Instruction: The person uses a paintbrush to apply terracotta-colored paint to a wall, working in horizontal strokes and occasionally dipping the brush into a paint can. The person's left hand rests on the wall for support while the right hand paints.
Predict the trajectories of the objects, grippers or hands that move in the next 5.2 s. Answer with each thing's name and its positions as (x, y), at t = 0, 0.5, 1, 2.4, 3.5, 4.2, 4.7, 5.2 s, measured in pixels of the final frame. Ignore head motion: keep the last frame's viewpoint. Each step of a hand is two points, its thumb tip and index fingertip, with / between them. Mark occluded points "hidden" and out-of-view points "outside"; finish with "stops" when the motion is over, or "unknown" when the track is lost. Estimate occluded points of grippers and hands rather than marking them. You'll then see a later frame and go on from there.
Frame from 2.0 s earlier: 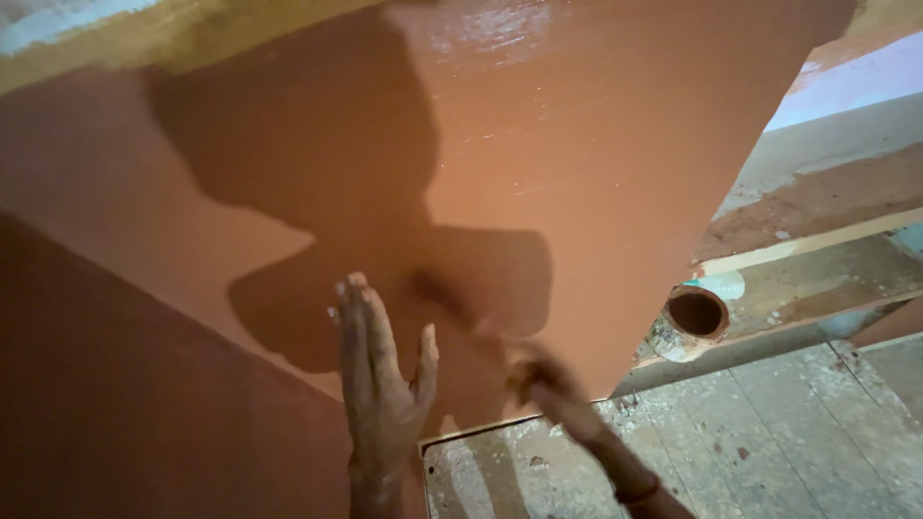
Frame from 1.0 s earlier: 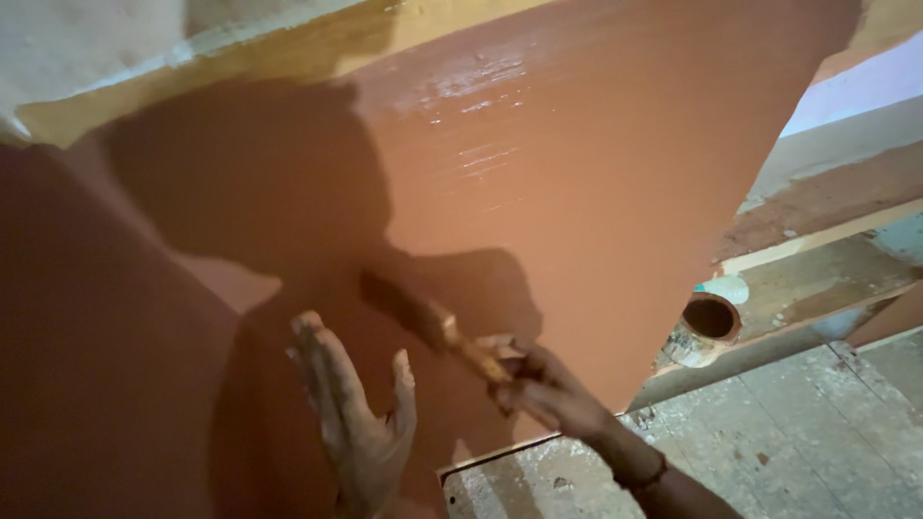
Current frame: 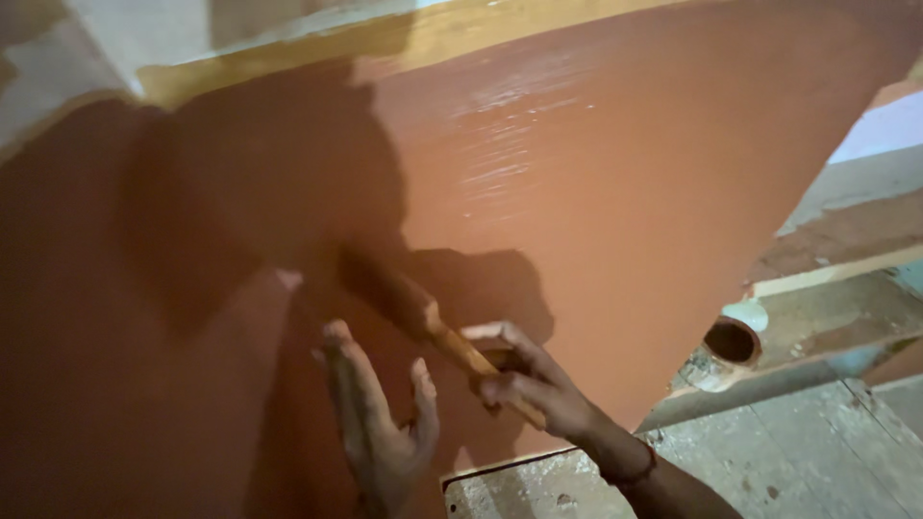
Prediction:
wooden-handled paintbrush: (430, 323) (646, 241) (379, 304) (384, 272) (649, 310) (464, 342) (574, 323) (598, 315)
left hand: (418, 366)/(347, 340) (397, 362)/(321, 336) (381, 376)/(295, 361) (353, 391)/(276, 365) (385, 359)/(319, 319) (371, 382)/(299, 352) (401, 363)/(337, 328) (409, 333)/(348, 290)
right hand: (498, 390)/(479, 343) (663, 310)/(673, 267) (457, 361)/(428, 310) (445, 326)/(424, 293) (649, 379)/(645, 364) (508, 393)/(498, 358) (600, 391)/(592, 375) (634, 376)/(626, 361)

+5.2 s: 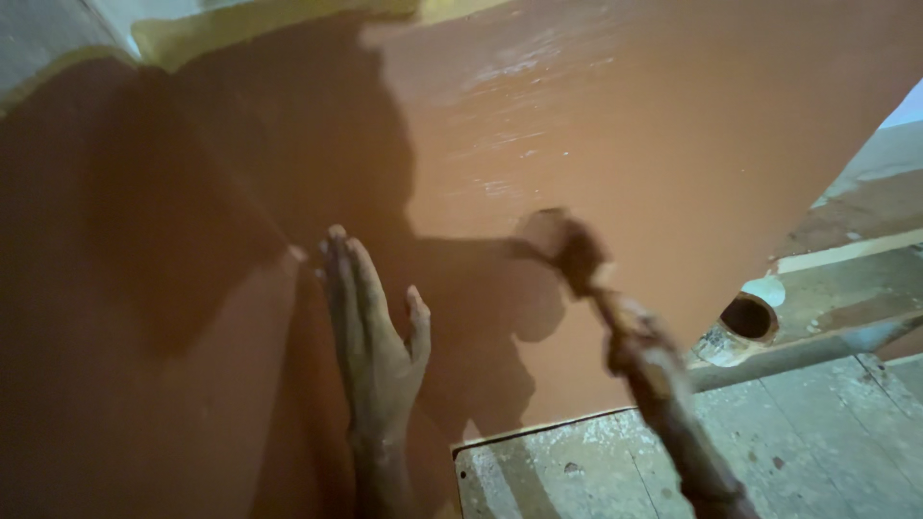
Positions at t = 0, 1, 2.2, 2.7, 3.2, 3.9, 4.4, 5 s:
wooden-handled paintbrush: (596, 284) (685, 265) (838, 197) (488, 244) (894, 134) (753, 164) (653, 198) (728, 216)
left hand: (408, 288)/(350, 241) (422, 273)/(363, 218) (432, 272)/(369, 213) (415, 287)/(373, 223) (443, 156)/(410, 77) (441, 142)/(429, 57) (442, 138)/(438, 41) (431, 125)/(435, 31)
right hand: (628, 344)/(622, 330) (720, 326)/(700, 284) (850, 263)/(853, 233) (566, 314)/(534, 255) (902, 205)/(913, 162) (801, 231)/(783, 193) (689, 284)/(687, 235) (767, 289)/(759, 252)

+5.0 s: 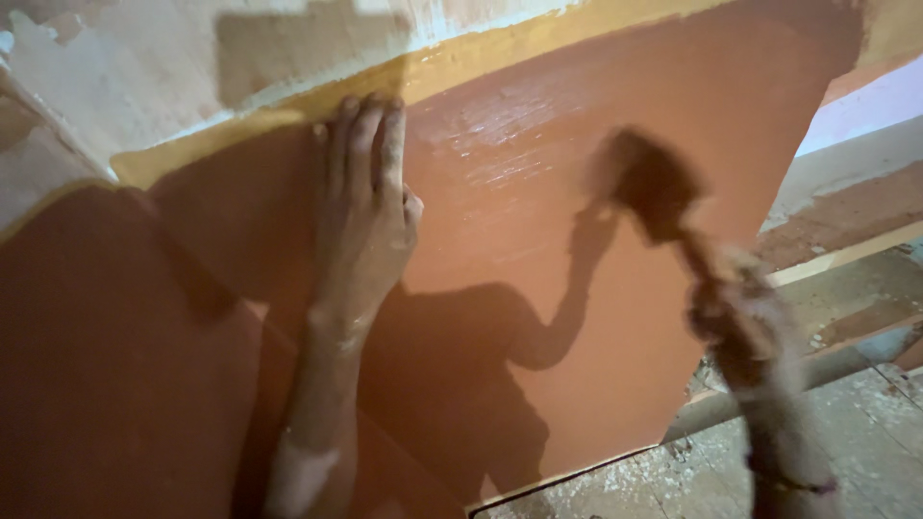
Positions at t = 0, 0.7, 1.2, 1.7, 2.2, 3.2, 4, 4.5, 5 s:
wooden-handled paintbrush: (681, 229) (549, 302) (778, 211) (701, 211) (797, 186) (737, 228) (858, 243) (580, 341) (804, 274)
left hand: (399, 179)/(390, 103) (431, 177)/(438, 95) (438, 168)/(450, 98) (486, 181)/(506, 97) (492, 179)/(500, 95) (499, 189)/(503, 95) (484, 197)/(481, 113) (488, 202)/(482, 116) (481, 214)/(478, 132)
right hand: (726, 291)/(716, 259) (626, 362)/(609, 324) (797, 280)/(810, 249) (769, 279)/(741, 233) (843, 257)/(828, 231) (778, 297)/(766, 268) (854, 307)/(860, 277) (644, 400)/(621, 368) (816, 335)/(811, 329)

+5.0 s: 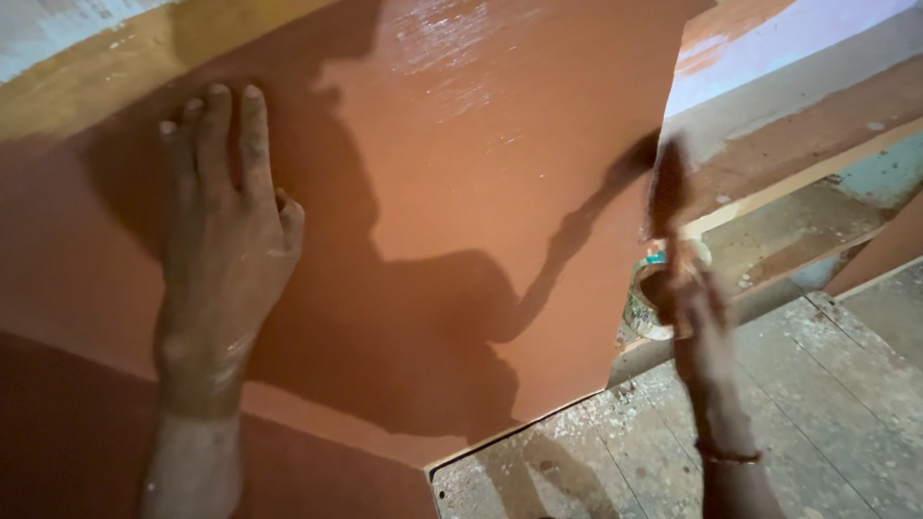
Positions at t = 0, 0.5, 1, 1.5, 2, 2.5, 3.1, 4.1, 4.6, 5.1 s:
wooden-handled paintbrush: (671, 231) (551, 291) (589, 268) (626, 278) (591, 266) (556, 304) (598, 292) (569, 313) (714, 262) (445, 338)
left hand: (277, 188)/(241, 94) (401, 263)/(388, 199) (438, 313)/(404, 266) (434, 312)/(390, 269) (443, 319)/(399, 277) (442, 319)/(394, 277) (455, 326)/(412, 280) (454, 325)/(408, 279) (426, 324)/(376, 281) (411, 324)/(351, 288)
right hand: (678, 292)/(675, 286) (594, 338)/(576, 321) (611, 333)/(604, 318) (646, 326)/(635, 311) (575, 312)/(590, 287) (594, 353)/(583, 339) (631, 339)/(625, 314) (601, 358)/(593, 355) (726, 309)/(724, 280) (503, 390)/(487, 352)

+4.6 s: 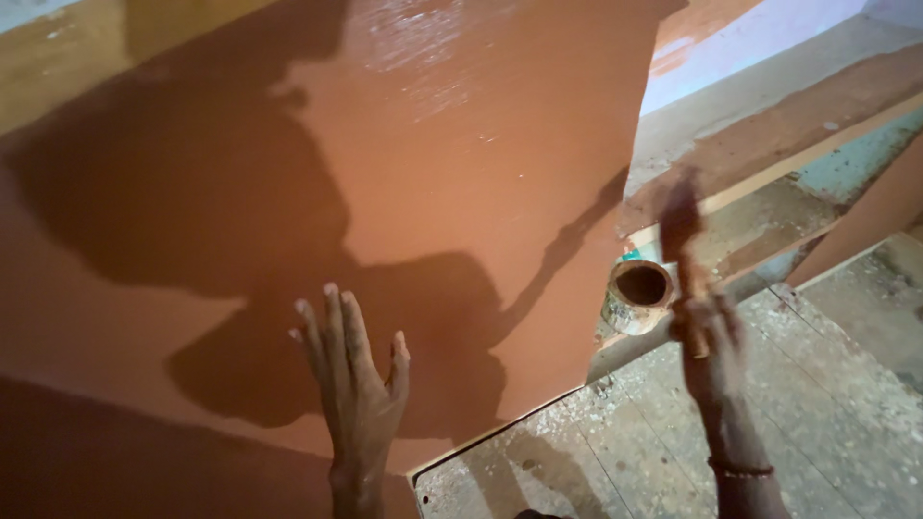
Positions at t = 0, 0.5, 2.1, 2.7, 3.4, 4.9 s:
wooden-handled paintbrush: (682, 257) (420, 345) (630, 222) (359, 379) (419, 351) (582, 298)
left hand: (399, 335)/(344, 293) (383, 336)/(317, 303) (298, 349)/(214, 322) (260, 368)/(164, 340) (275, 357)/(203, 323) (249, 362)/(169, 332)
right hand: (696, 302)/(692, 274) (482, 395)/(464, 357) (627, 277)/(637, 239) (401, 410)/(394, 384) (466, 382)/(449, 359) (577, 327)/(581, 300)

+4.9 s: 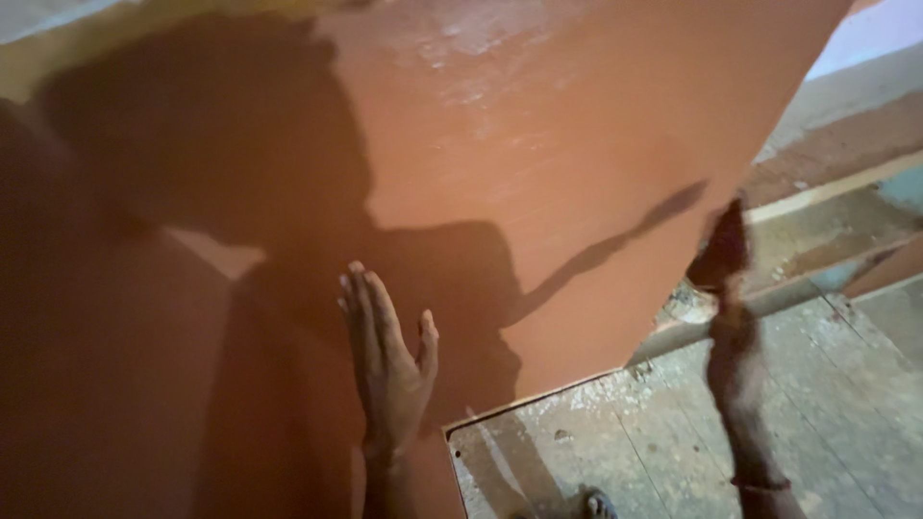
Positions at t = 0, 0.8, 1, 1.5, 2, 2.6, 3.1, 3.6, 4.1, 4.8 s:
wooden-handled paintbrush: (728, 285) (633, 248) (725, 238) (438, 281) (708, 185) (470, 199) (655, 148) (444, 171) (819, 96) (594, 107)
left hand: (425, 310)/(367, 270) (424, 307)/(356, 269) (416, 306)/(349, 269) (404, 298)/(325, 268) (406, 287)/(326, 254) (394, 283)/(308, 252) (400, 267)/(317, 231) (394, 278)/(303, 248) (403, 264)/(333, 219) (402, 272)/(320, 232)
right hand: (721, 315)/(725, 288) (659, 294)/(657, 265) (707, 281)/(721, 254) (491, 327)/(468, 289) (700, 243)/(720, 212) (509, 247)/(505, 211) (674, 198)/(671, 174) (506, 215)/(496, 181) (821, 137)/(837, 125) (648, 173)/(642, 125)

